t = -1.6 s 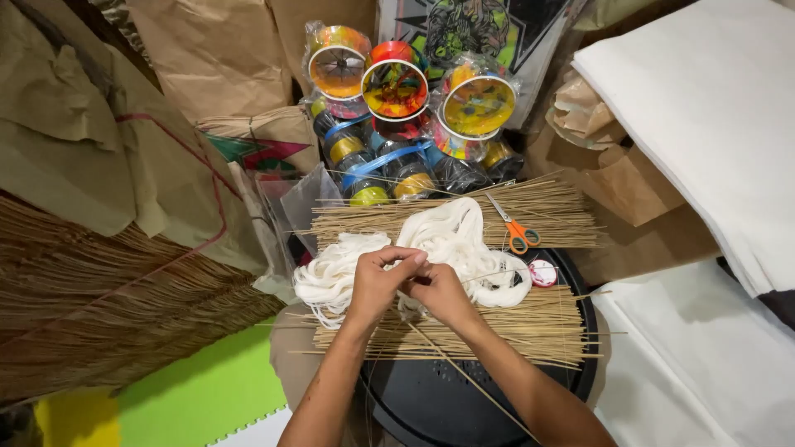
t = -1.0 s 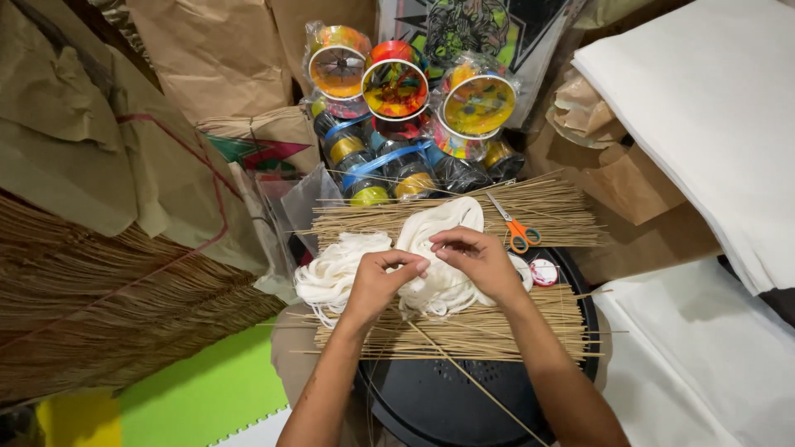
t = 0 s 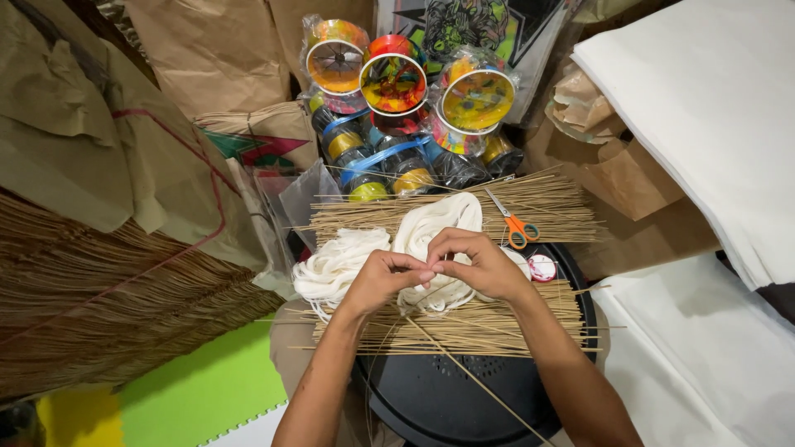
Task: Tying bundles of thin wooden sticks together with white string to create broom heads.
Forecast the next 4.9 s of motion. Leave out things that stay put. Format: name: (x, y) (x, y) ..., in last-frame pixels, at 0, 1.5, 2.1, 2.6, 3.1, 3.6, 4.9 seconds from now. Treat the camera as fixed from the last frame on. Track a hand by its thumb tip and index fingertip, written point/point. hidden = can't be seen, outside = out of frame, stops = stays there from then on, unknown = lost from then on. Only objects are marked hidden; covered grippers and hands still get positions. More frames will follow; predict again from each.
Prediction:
left hand: (434, 276)/(435, 270) (429, 258)/(431, 259) stops
right hand: (431, 269)/(427, 268) (433, 250)/(434, 247) (437, 244)/(438, 248) (446, 242)/(438, 230) (433, 251)/(428, 248) (433, 252)/(428, 249) (428, 247)/(432, 242)

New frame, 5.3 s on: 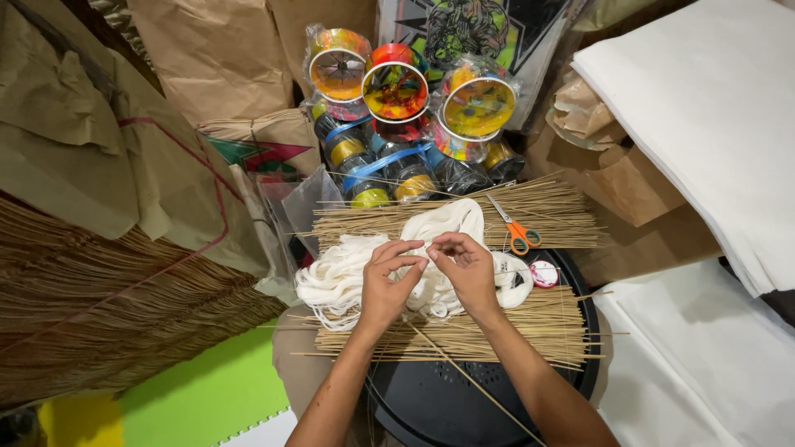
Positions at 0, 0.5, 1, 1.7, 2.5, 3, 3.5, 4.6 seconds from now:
right hand: (428, 255)/(434, 240) (428, 255)/(432, 249) (425, 258)/(431, 252) (423, 258)/(428, 243) (422, 258)/(425, 248) (420, 258)/(425, 248) (421, 259)/(428, 242) (420, 274)/(427, 249)

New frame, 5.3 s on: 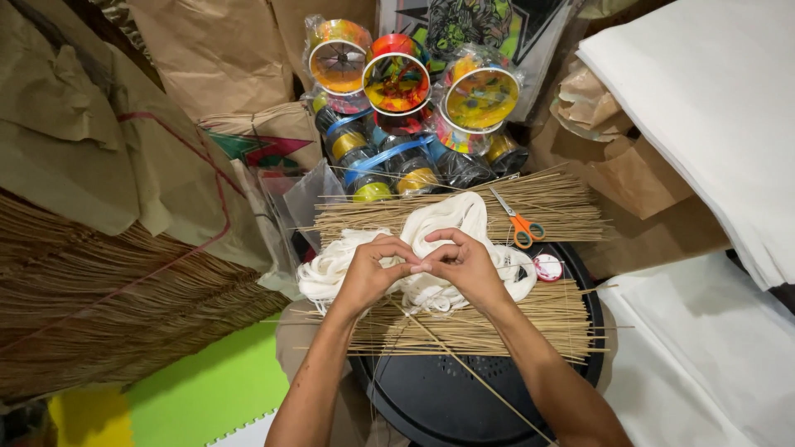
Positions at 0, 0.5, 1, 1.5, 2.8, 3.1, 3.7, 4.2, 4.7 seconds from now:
left hand: (423, 268)/(421, 263) (423, 267)/(419, 263) (419, 265)/(414, 262) (416, 263)/(412, 262) (415, 278)/(412, 278) stops
right hand: (421, 273)/(426, 240) (421, 268)/(429, 232) (419, 267)/(426, 233) (424, 264)/(428, 236) (412, 282)/(414, 275) (410, 282)/(412, 276) stops

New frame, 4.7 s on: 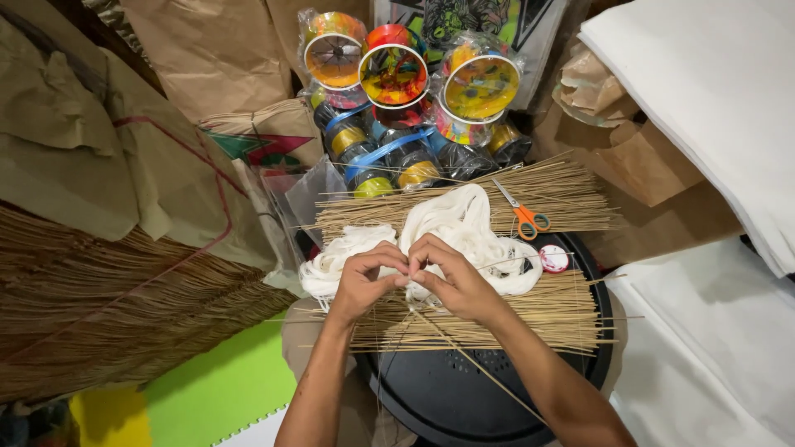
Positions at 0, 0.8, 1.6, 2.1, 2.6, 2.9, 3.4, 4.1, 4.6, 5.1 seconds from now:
left hand: (412, 278)/(409, 273) (416, 283)/(412, 280) (426, 267)/(422, 270) (425, 267)/(419, 270) (420, 256)/(416, 252) (417, 251)/(414, 248) (402, 242)/(401, 237) (391, 306)/(377, 313) (403, 292)/(397, 305) (413, 303)/(413, 325)
right hand: (410, 274)/(410, 277) (420, 261)/(420, 263) (447, 240)/(445, 214) (434, 252)/(435, 229) (411, 282)/(410, 258) (416, 269)/(412, 263) (462, 241)/(458, 239) (477, 213)/(474, 216) (490, 228)/(487, 233) (505, 226)/(500, 231)

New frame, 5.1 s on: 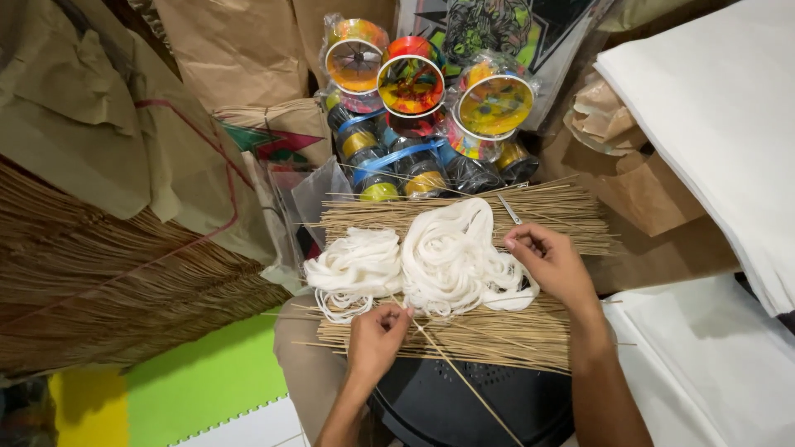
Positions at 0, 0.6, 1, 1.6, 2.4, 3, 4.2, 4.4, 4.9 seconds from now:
cross-shaped stick frame with white string: (435, 344) (441, 352) (438, 333) (457, 341) (428, 334) (468, 338) (476, 310) (460, 303) (426, 291)
left hand: (411, 309)/(409, 330) (424, 318)/(420, 337) (401, 303)/(404, 300) (376, 291)/(380, 271) (359, 263)/(358, 261) (440, 309)/(430, 307) (449, 255)/(446, 261) (441, 238)/(439, 253) (409, 226)/(405, 231)
right hand: (508, 241)/(503, 245) (415, 295)/(411, 302) (409, 296)/(406, 302) (424, 295)/(419, 294) (401, 305)/(398, 306) (431, 279)/(426, 288) (576, 201)/(572, 189) (596, 181)/(593, 190) (555, 227)/(549, 221)

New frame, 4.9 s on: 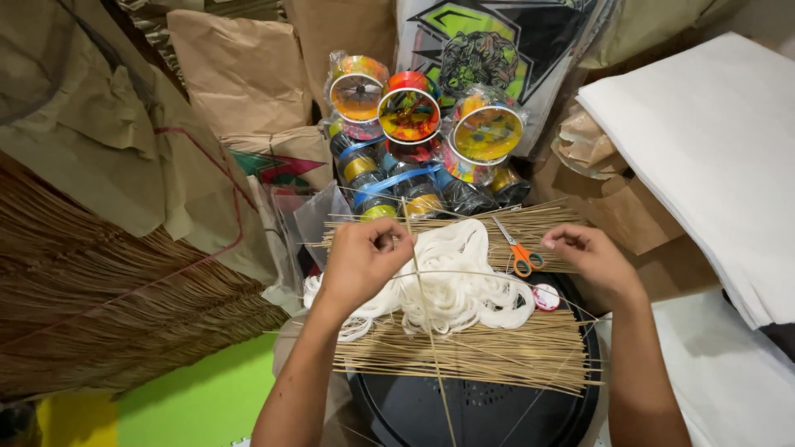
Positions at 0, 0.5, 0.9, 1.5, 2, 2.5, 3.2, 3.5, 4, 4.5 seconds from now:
cross-shaped stick frame with white string: (425, 307) (420, 301) (426, 302) (424, 286) (406, 275) (386, 271) (373, 271) stops
left hand: (410, 243)/(406, 248) (407, 238)/(404, 244) (420, 235)/(414, 249) (421, 227)/(421, 229) (415, 207)/(415, 207) (391, 202)/(392, 202) (370, 196)/(371, 195) (368, 196)/(369, 196) (453, 275)/(454, 259) (488, 274)/(488, 270)
right hand: (546, 246)/(540, 240) (556, 243)/(550, 240) (571, 242)/(556, 216) (438, 193)/(429, 197) (465, 197)/(457, 205) (486, 244)/(479, 248) (499, 279)/(490, 278) (499, 286)/(493, 280) (503, 279)/(498, 274) (497, 283)/(492, 277)

